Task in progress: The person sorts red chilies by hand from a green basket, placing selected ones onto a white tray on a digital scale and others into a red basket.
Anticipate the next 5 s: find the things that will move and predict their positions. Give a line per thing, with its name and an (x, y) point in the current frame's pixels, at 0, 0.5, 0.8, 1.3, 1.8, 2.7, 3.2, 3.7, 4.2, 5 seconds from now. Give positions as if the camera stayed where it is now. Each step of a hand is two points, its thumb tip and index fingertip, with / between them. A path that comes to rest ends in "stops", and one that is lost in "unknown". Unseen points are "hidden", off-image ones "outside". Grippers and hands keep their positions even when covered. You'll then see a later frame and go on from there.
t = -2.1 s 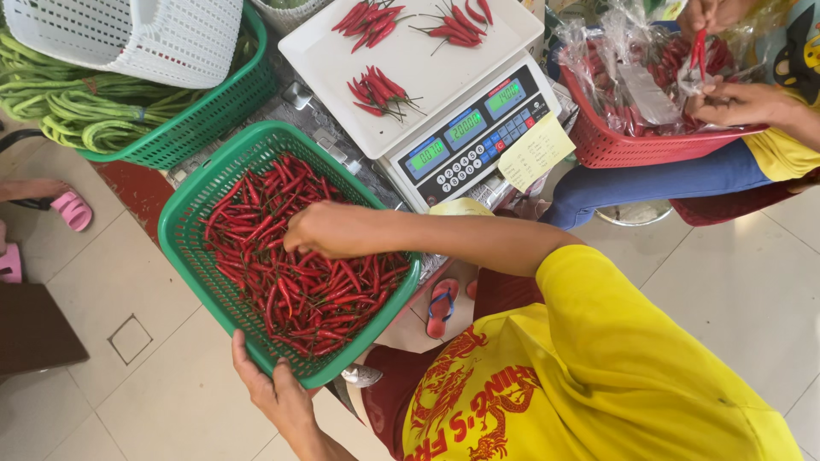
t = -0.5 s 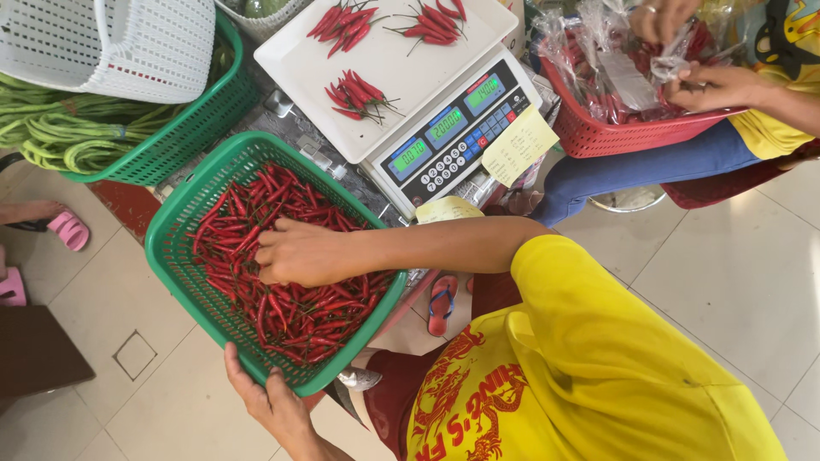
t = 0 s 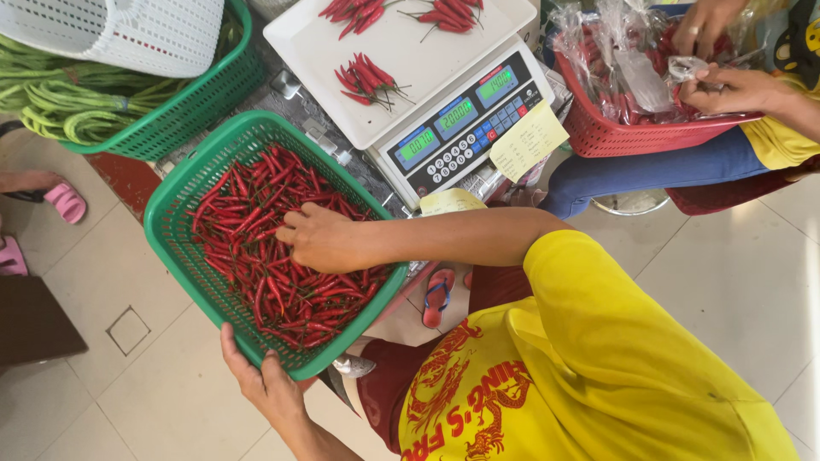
left hand: (269, 355)/(226, 324) (269, 355)/(226, 324) (269, 356)/(226, 325) (270, 350)/(227, 319) (268, 352)/(224, 321) (261, 355)/(213, 328) (254, 350)/(208, 320) (277, 344)/(233, 315) (251, 358)/(203, 330) (248, 362)/(197, 329)
right hand: (312, 262)/(311, 258) (311, 236)/(294, 230) (430, 2)/(439, 8) (320, 151)/(317, 144) (280, 290)/(256, 293) (254, 273)/(236, 264) (239, 247)/(211, 223) (305, 306)/(257, 272) (287, 288)/(235, 265) (250, 199)/(225, 159)

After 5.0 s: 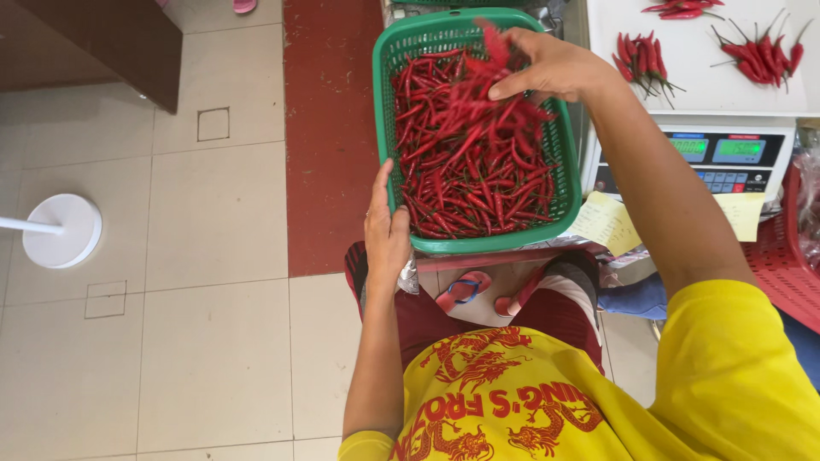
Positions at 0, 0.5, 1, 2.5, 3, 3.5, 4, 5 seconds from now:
left hand: (398, 213)/(386, 158) (401, 212)/(387, 161) (438, 206)/(434, 152) (389, 212)/(378, 160) (394, 207)/(384, 157) (396, 208)/(388, 160) (402, 207)/(395, 158) (402, 213)/(397, 165)
right hand: (497, 92)/(493, 48) (441, 239)/(407, 179) (460, 235)/(446, 179) (527, 221)/(456, 198) (489, 200)/(446, 176) (492, 173)/(468, 161) (501, 80)/(482, 44) (451, 237)/(417, 197)

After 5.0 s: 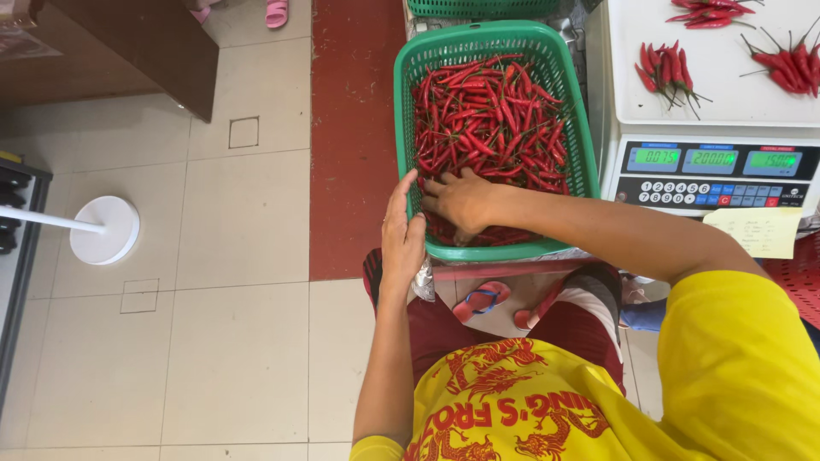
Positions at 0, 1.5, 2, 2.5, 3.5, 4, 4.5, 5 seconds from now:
bunch of red chilies: hidden hidden hidden hidden hidden (427, 135) (441, 177) (441, 176)
left hand: (416, 218)/(411, 171) (427, 202)/(426, 159) (404, 207)/(411, 172) (399, 190)/(404, 160) (426, 133)/(429, 115) (424, 114)/(437, 112) (434, 153)/(455, 149) (432, 161)/(438, 148)
right hand: (465, 242)/(432, 203) (406, 237)/(389, 218) (425, 240)/(420, 224) (470, 197)/(444, 170) (503, 155)/(513, 137) (467, 171)/(481, 148) (488, 133)/(493, 125) (513, 102)/(511, 90)

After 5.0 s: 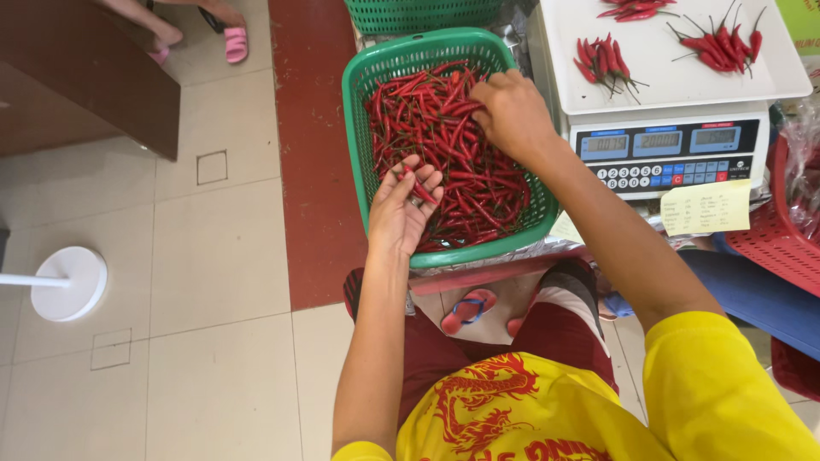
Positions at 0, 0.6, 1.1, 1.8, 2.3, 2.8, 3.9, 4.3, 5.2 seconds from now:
bunch of red chilies: (418, 187) (405, 188) (413, 182) (420, 182) (415, 181) (410, 179) (423, 187) (410, 185) (401, 184)
left hand: (407, 174)/(412, 161) (400, 168)/(405, 156) (405, 173)/(406, 155) (402, 167)/(413, 151) (413, 170)/(408, 154) (388, 161)/(402, 155) (398, 160)/(421, 157) (397, 167)/(401, 153) (398, 168)/(391, 158)
right hand: (478, 111)/(475, 100) (426, 171)/(429, 159) (453, 98)/(457, 88) (435, 114)/(434, 113) (479, 89)/(475, 81) (444, 146)/(444, 139) (422, 159)/(419, 152) (458, 149)/(464, 138) (430, 133)/(420, 123)

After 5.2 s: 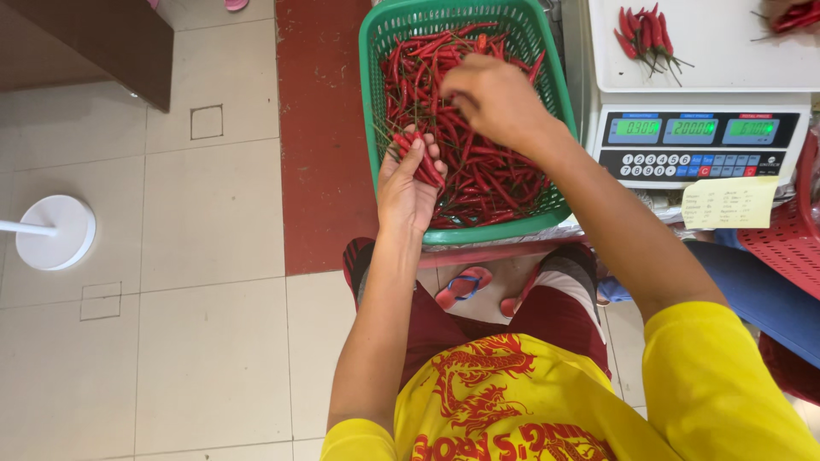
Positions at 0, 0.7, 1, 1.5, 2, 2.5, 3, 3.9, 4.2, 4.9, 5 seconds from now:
bunch of red chilies: (420, 158) (431, 161) (432, 155) (436, 164) (436, 166) (442, 166) (447, 166) (458, 151) (514, 109) (730, 20) (728, 27)
left hand: (418, 140)/(412, 128) (412, 137)/(414, 130) (414, 138)/(413, 127) (416, 138)/(418, 129) (426, 142)/(421, 131) (432, 147)/(432, 130) (428, 144)/(430, 126) (436, 128)/(455, 118) (481, 113)/(500, 105) (440, 188)/(419, 158) (441, 190)/(421, 160)
right hand: (457, 104)/(447, 92) (429, 114)/(431, 104) (478, 143)/(465, 137) (439, 136)/(442, 124) (506, 106)/(512, 95) (513, 104)/(502, 98) (437, 136)/(445, 82) (439, 160)/(454, 83) (485, 129)/(500, 58) (712, 49)/outside (715, 52)/outside

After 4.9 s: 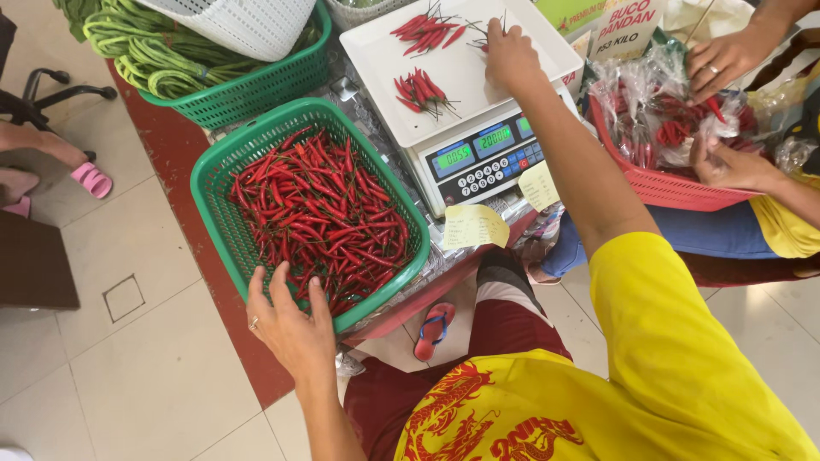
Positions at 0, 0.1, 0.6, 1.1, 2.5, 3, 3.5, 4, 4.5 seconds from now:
bunch of red chilies: (488, 45) (489, 51) (517, 64) stops
left hand: (314, 280)/(282, 264) (317, 280)/(285, 264) (314, 279)/(291, 265) (312, 275)/(299, 263) (328, 266)/(324, 256) (348, 267)/(340, 257) (306, 187)/(289, 166) (329, 206)/(275, 174) (287, 189)/(269, 176)
right hand: (495, 64)/(498, 20) (497, 66)/(502, 18) (490, 30)/(498, 16) (464, 40)/(468, 29) (319, 202)/(327, 190) (352, 222)/(350, 217) (309, 161)/(315, 143) (323, 196)/(308, 176) (313, 144)/(307, 135)

